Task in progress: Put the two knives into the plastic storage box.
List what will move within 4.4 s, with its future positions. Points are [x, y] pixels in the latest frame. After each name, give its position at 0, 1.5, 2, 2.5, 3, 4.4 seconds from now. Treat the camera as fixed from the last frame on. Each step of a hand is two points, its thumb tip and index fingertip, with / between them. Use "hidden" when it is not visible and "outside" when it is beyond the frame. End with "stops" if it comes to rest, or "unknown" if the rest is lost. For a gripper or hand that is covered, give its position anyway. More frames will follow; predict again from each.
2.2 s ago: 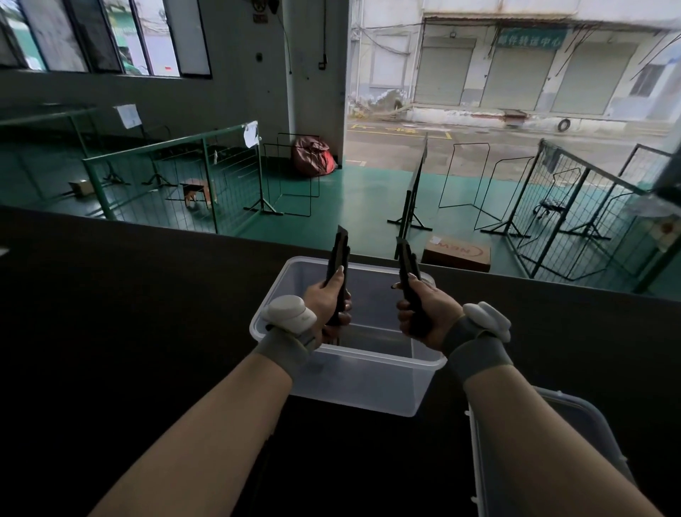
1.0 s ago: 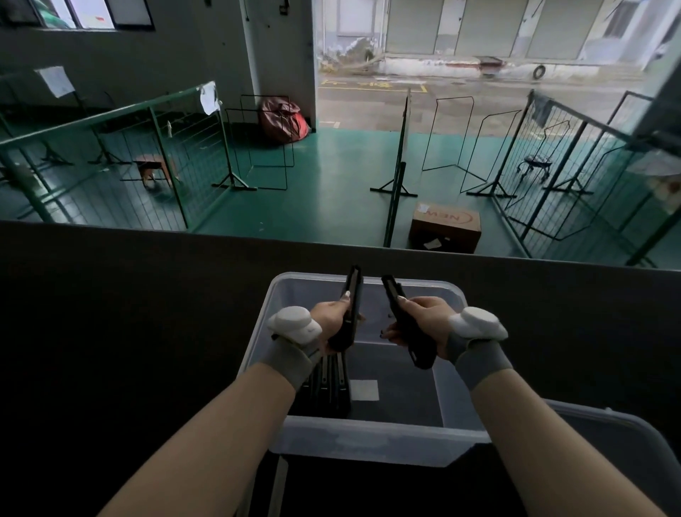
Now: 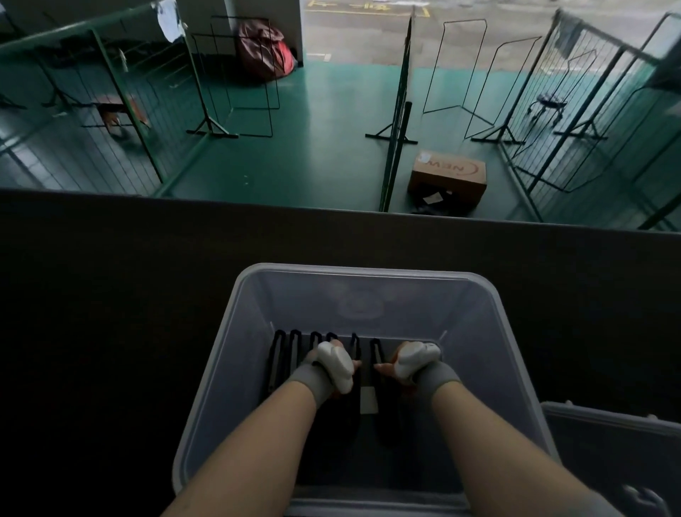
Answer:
black utility knife: [354, 384] outside outside outside outside hidden
black utility knife: [383, 387] outside outside outside outside hidden
left hand: [359, 361]/[341, 364] [265, 407]/[263, 490] outside outside outside outside
right hand: [379, 356]/[395, 375] [342, 384]/[349, 450] outside outside outside outside

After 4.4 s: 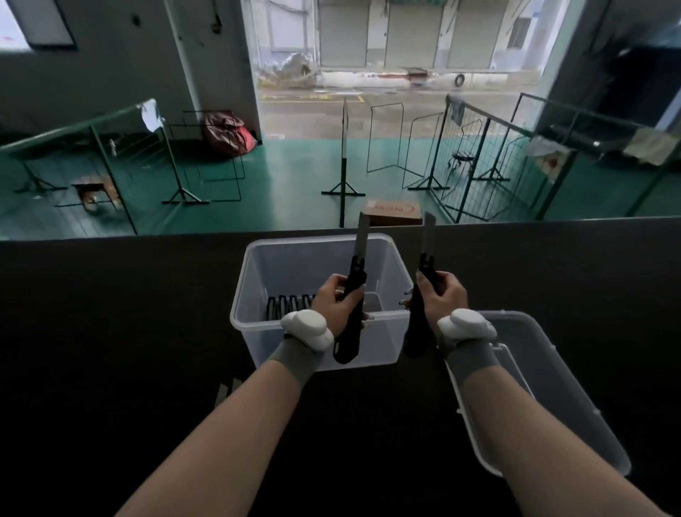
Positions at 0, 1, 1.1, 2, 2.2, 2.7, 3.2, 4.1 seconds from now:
black utility knife: [354, 293] [371, 274] [370, 277] [364, 285] [362, 279] [360, 270] [363, 265] [312, 256]
black utility knife: [425, 290] [434, 265] [433, 270] [420, 276] [421, 273] [424, 261] [414, 257] [355, 244]
left hand: [362, 289]/[357, 287] [349, 243]/[373, 277] [349, 245]/[371, 286] [358, 276]/[369, 279] [357, 271]/[365, 272] [354, 261]/[370, 271] [354, 252]/[368, 283] [327, 269]/[323, 255]
right hand: [415, 273]/[419, 277] [421, 238]/[415, 272] [422, 239]/[420, 279] [409, 267]/[401, 270] [411, 266]/[403, 271] [415, 252]/[404, 264] [402, 247]/[397, 269] [347, 259]/[339, 243]

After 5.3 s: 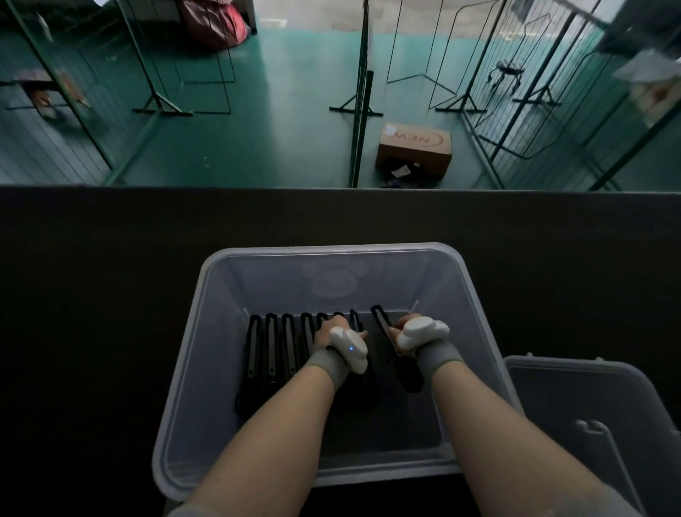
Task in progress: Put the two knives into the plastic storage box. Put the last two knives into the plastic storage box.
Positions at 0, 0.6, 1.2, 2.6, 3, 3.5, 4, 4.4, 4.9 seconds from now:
black utility knife: outside outside outside outside outside [6, 457] [175, 386] [336, 414] [414, 438]
black utility knife: outside outside outside outside outside [85, 460] [331, 408] [481, 459] [558, 502]
left hand: [365, 330]/[348, 342] [362, 326]/[353, 338] [324, 292]/[323, 338] outside outside outside [146, 392]/[170, 454] [337, 403]/[371, 499] [438, 427]/outside
right hand: [396, 328]/[398, 328] [391, 331]/[398, 328] [374, 299]/[376, 332] outside outside [44, 467]/[88, 430] [318, 367]/[287, 408] [488, 387]/[451, 489] [545, 441]/outside

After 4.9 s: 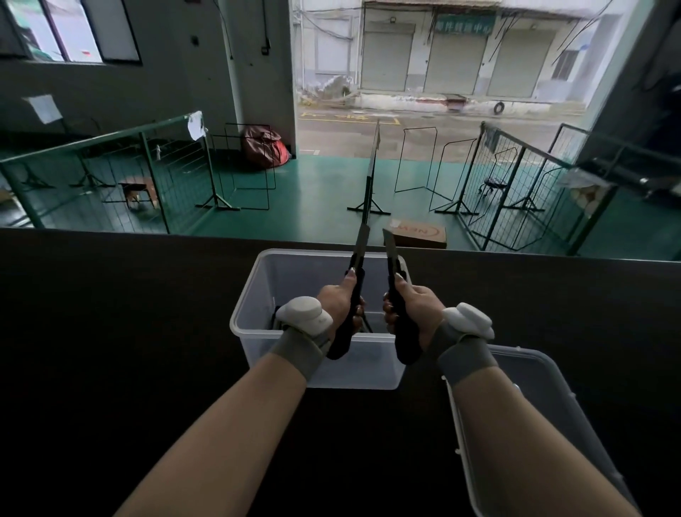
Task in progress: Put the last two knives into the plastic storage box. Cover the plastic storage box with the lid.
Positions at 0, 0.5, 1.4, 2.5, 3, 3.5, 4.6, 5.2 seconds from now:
black utility knife: [351, 296] [360, 294] [338, 261] [310, 283] [294, 348] [289, 376] hidden hidden
black utility knife: [399, 298] [411, 299] [389, 265] [359, 278] [369, 341] [366, 372] hidden hidden
clear plastic lid with handle: [537, 432] [537, 432] [537, 432] [537, 432] [537, 432] [537, 432] [537, 432] [511, 441]
left hand: [353, 268]/[360, 302] [366, 284]/[376, 293] [339, 237]/[343, 276] [315, 285]/[319, 285] [303, 346]/[291, 349] [295, 364]/[280, 368] [454, 295]/[455, 315] [476, 432]/[448, 430]
right hand: [394, 275]/[385, 300] [406, 288]/[399, 295] [388, 247]/[378, 278] [348, 277]/[344, 274] [349, 335]/[361, 342] [349, 352]/[358, 359] [472, 299]/[475, 305] [550, 443]/[584, 437]

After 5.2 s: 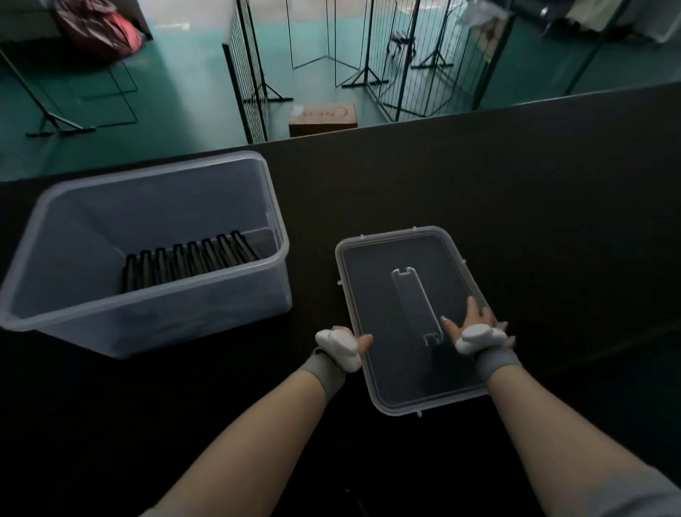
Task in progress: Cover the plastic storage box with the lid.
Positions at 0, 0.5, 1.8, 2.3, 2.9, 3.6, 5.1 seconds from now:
clear plastic lid with handle: [417, 314] [411, 289] [172, 94] [151, 47] [136, 160] [190, 193] [199, 232]
left hand: [369, 332]/[348, 334] [367, 285]/[366, 291] [6, 120]/[59, 154] outside/[54, 68] [64, 132]/[84, 140] [10, 214]/[20, 251] [38, 240]/[26, 263]
right hand: [441, 317]/[471, 299] [450, 287]/[473, 292] [230, 63]/[217, 90] outside [107, 115]/[139, 125] [267, 185]/[286, 186] [236, 179]/[265, 163]

